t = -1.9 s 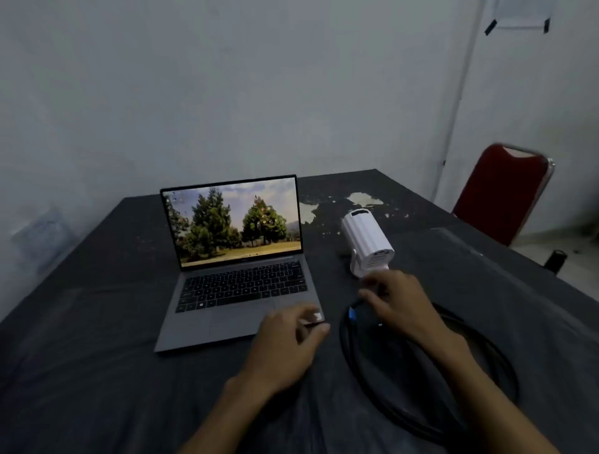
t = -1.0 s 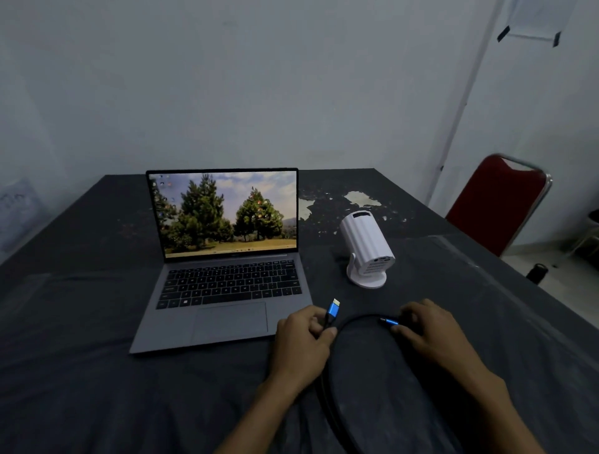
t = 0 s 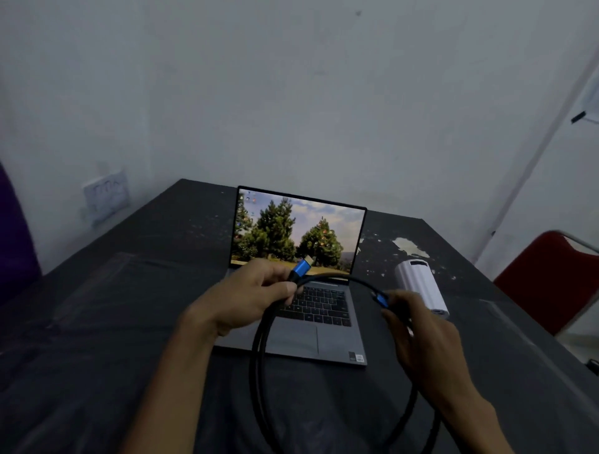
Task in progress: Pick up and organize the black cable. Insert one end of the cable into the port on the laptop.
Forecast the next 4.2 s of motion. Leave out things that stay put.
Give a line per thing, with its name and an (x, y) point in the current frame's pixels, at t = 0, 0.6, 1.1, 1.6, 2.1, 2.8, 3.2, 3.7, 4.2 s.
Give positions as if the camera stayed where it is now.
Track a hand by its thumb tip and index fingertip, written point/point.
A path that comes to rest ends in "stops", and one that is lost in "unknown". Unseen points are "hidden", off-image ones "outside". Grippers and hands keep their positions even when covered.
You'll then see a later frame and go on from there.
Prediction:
black cable with blue connectors: (257, 379) (161, 319) (113, 255) (153, 244) (149, 243) (144, 240) (134, 227) (146, 223) (162, 227)
left hand: (290, 284)/(292, 297) (66, 231)/(80, 228) (77, 268)/(76, 269) (189, 264)/(220, 265) (174, 288)/(186, 309) (131, 284)/(132, 288) (109, 290)/(119, 280) (159, 289)/(150, 280) (189, 285)/(176, 273)
right hand: (385, 314)/(389, 300) (321, 210)/(319, 199) (217, 234)/(218, 228) (213, 263)/(211, 248) (209, 271)/(212, 262) (175, 302)/(157, 273) (187, 279)/(196, 267) (228, 300)/(240, 281) (318, 310)/(336, 305)

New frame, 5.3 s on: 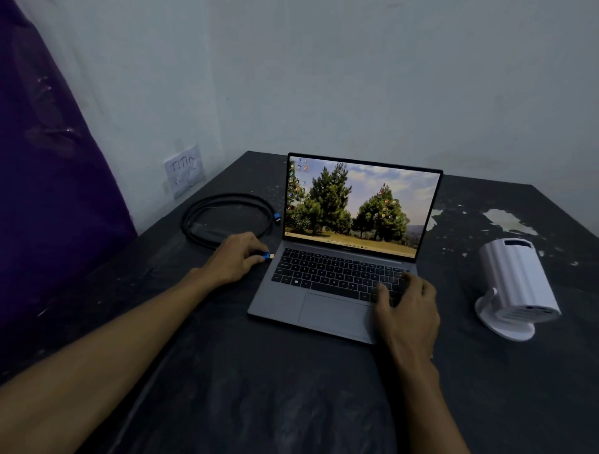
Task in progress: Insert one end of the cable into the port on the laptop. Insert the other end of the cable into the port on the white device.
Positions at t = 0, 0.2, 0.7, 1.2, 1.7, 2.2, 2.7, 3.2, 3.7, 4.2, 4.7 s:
black cable with blue connectors: (225, 198) (224, 197) (225, 196) (221, 196) (221, 193) (211, 215) (231, 158) (364, 189) (443, 207) (458, 239) (457, 246)
left hand: (261, 258)/(266, 249) (262, 256)/(267, 247) (266, 257)/(273, 250) (268, 238)/(264, 236) (237, 201)/(236, 205) (184, 158)/(197, 160) (186, 141)/(208, 147) (274, 245)/(270, 253) (301, 259)/(310, 270) (416, 307)/(412, 325) (462, 339)/(471, 351)
right hand: (381, 286)/(404, 278) (385, 283)/(406, 274) (379, 278)/(406, 269) (386, 279)/(409, 269) (388, 282)/(408, 270) (319, 278)/(339, 250) (237, 244)/(232, 247) (388, 161)/(373, 158) (486, 207)/(484, 205) (501, 261)/(480, 259) (588, 360)/(561, 358)

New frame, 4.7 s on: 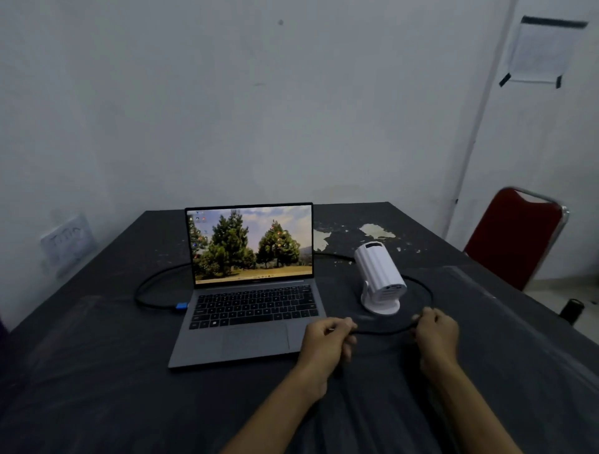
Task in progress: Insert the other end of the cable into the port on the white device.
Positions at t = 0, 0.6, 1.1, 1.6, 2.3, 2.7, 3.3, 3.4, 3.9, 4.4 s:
black cable with blue connectors: (332, 256) (344, 252) (346, 252) (348, 251) (343, 252) stops
left hand: (347, 322)/(356, 330) (378, 313)/(385, 317) (370, 296)/(372, 300) (384, 273)/(371, 279) (388, 275)/(376, 281) (386, 275)/(377, 283) (385, 274)/(377, 277) (385, 274)/(377, 278) (385, 275)/(377, 277) (381, 274)/(369, 280)
right hand: (425, 311)/(413, 316) (386, 325)/(375, 319) (393, 319)/(387, 314) (393, 319)/(387, 315) (402, 307)/(403, 301) (403, 301)/(404, 295) (395, 297)/(401, 298) (396, 296)/(400, 297) (396, 297)/(398, 294) (393, 301)/(394, 297)

